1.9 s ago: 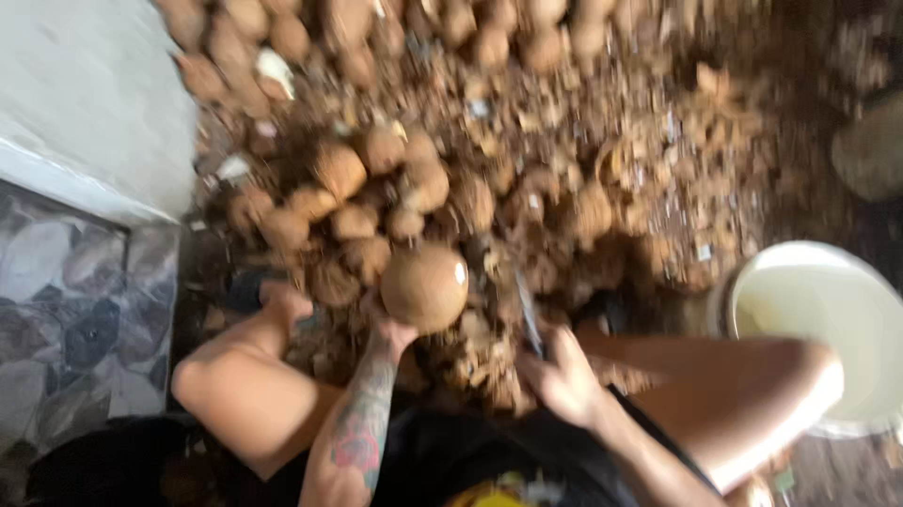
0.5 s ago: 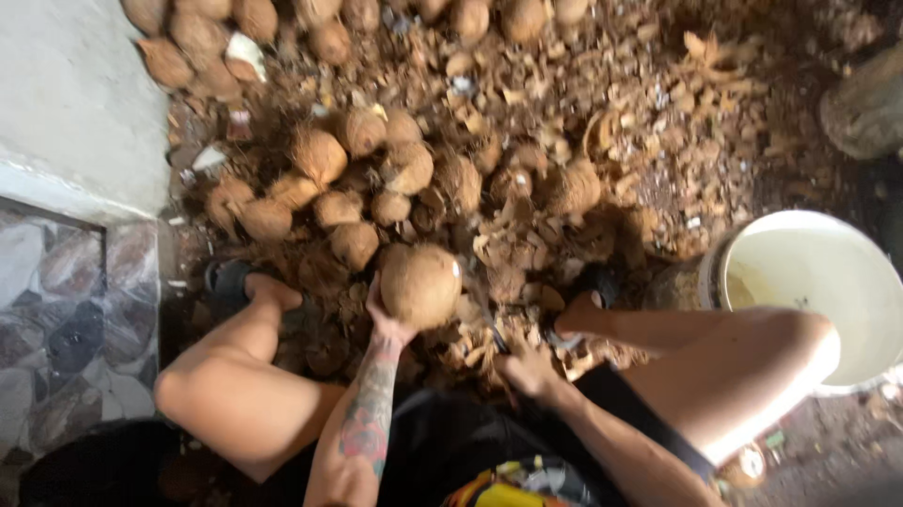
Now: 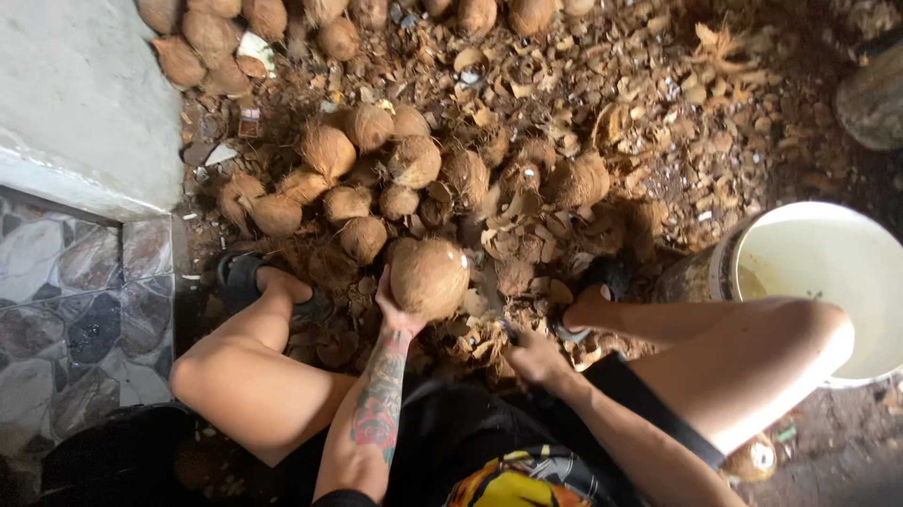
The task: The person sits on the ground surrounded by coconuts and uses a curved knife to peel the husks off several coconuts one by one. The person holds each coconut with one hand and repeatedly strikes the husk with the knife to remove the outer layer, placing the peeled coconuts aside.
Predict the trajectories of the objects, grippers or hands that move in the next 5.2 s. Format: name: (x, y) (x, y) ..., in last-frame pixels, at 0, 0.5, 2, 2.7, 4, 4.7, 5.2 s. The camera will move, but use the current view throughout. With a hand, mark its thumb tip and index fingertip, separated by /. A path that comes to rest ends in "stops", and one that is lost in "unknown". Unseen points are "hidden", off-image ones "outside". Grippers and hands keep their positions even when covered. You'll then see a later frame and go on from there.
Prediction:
curved knife: (497, 303) (642, 366) (507, 314) (644, 339) (489, 308) (507, 274) (489, 298)
left hand: (387, 268)/(414, 258) (397, 269)/(418, 264) (403, 275)/(424, 272) (398, 278)/(428, 276) (385, 279)/(424, 262) (383, 282)/(417, 254) (391, 268)/(416, 266)
right hand: (503, 366)/(512, 375) (518, 400)/(525, 400) (520, 397)/(522, 396) (532, 375)/(539, 381) (503, 363)/(510, 373) (481, 357)/(488, 362) (507, 371)/(516, 383)

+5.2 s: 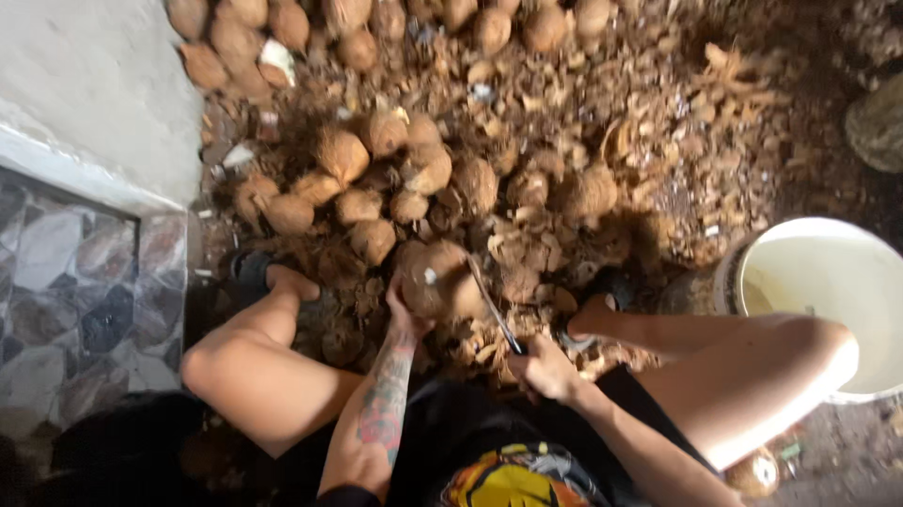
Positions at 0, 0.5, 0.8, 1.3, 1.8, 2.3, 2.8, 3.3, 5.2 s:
curved knife: (494, 307) (493, 308) (478, 312) (593, 223) (482, 310) (590, 415) (675, 454) (665, 368) (491, 325)
left hand: (399, 275)/(423, 274) (392, 272)/(421, 267) (392, 263)/(428, 258) (388, 277)/(424, 251) (389, 273)/(422, 256) (395, 277)/(417, 272) (393, 266)/(409, 265) (392, 276)/(428, 269) (386, 261)/(415, 249)
right hand: (510, 380)/(518, 392) (510, 361)/(509, 367) (506, 383)/(510, 388) (519, 324)/(526, 312) (508, 362)/(504, 371) (494, 361)/(503, 366) (522, 371)/(530, 366) (546, 378)/(539, 360) (508, 378)/(512, 386)

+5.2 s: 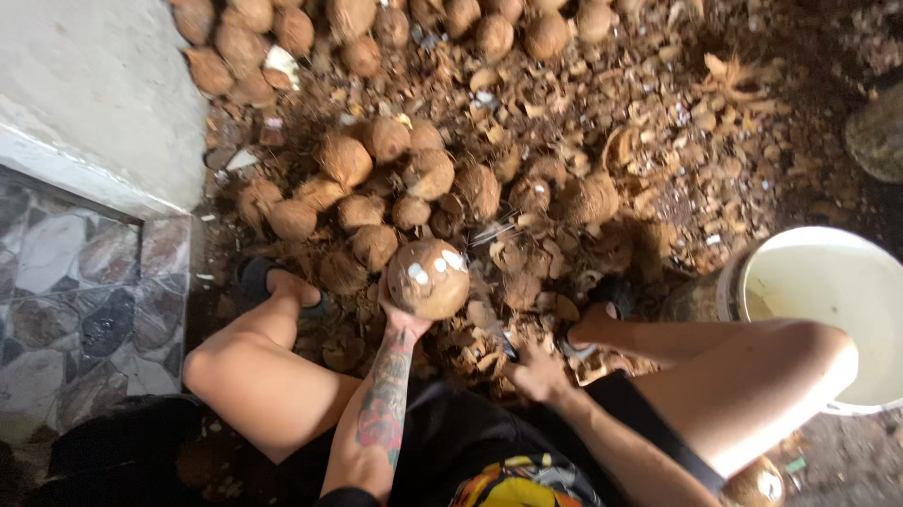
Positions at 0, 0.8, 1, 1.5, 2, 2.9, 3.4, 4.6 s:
brown coconut with white chips: (427, 279) (437, 285) (440, 285) (443, 287) (446, 287) (435, 293) (443, 288) (433, 278)
curved knife: (494, 324) (521, 308) (495, 301) (472, 312) (688, 408) (516, 311) (537, 326) (572, 291)
left hand: (389, 258)/(418, 246) (389, 251)/(420, 247) (396, 247)/(426, 247) (403, 244)/(433, 251) (414, 268)/(434, 267) (399, 267)/(426, 262) (400, 276)/(420, 271) (390, 270)/(425, 264)
right hand: (510, 376)/(514, 385) (521, 366)/(538, 362) (528, 373)/(537, 368) (526, 387)/(528, 361) (536, 370)/(540, 360) (525, 366)/(534, 377) (523, 366)/(527, 384) (524, 393)/(529, 395)

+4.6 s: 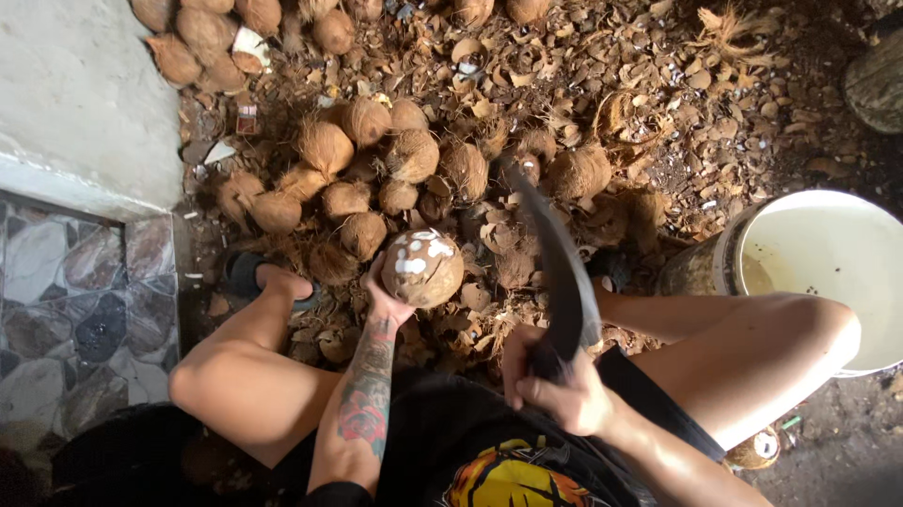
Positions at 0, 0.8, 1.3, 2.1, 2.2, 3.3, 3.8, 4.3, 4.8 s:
brown coconut with white chips: (423, 268) (431, 275) (431, 284) (441, 279) (438, 276) (435, 276) (439, 280) (431, 276) (427, 275)
curved knife: (562, 282) (461, 305) (489, 303) (456, 318) (474, 299) (606, 388) (554, 282) (532, 286) (495, 279)
left hand: (379, 263)/(415, 253) (403, 253)/(421, 256) (399, 256)/(415, 261) (423, 254)/(423, 261) (414, 253)/(421, 260) (395, 261)/(422, 260) (398, 263)/(427, 265) (392, 260)/(422, 256) (390, 265)/(419, 261)
right hand: (515, 390)/(521, 390) (513, 366)/(521, 351) (516, 358)/(526, 365) (508, 363)/(510, 354) (510, 355)/(521, 357) (526, 365)/(526, 351) (533, 355)/(534, 356) (525, 351)/(534, 363) (513, 353)/(523, 365)

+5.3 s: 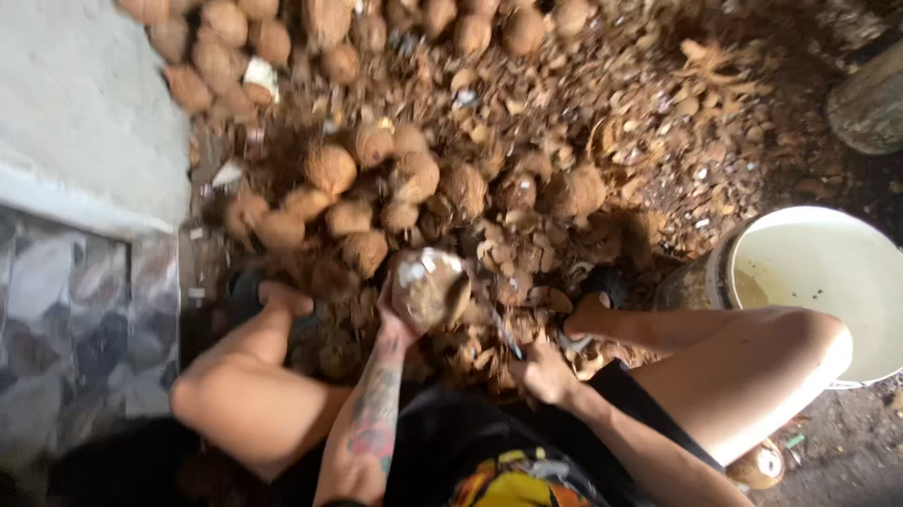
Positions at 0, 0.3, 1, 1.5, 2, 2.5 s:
brown coconut with white chips: (430, 289) (427, 280) (444, 288) (449, 296) (437, 289) (425, 290)
curved knife: (499, 324) (531, 332) (573, 358) (605, 285) (508, 299) (533, 330)
left hand: (408, 275)/(440, 277) (384, 265)/(426, 252) (409, 269)/(437, 272) (410, 274)/(445, 274) (389, 260)/(426, 264) (385, 272)/(413, 263)
right hand: (509, 382)/(521, 394) (513, 402)/(515, 401) (520, 370)/(522, 350) (537, 361)/(541, 368) (516, 361)/(530, 389) (525, 366)/(533, 373)

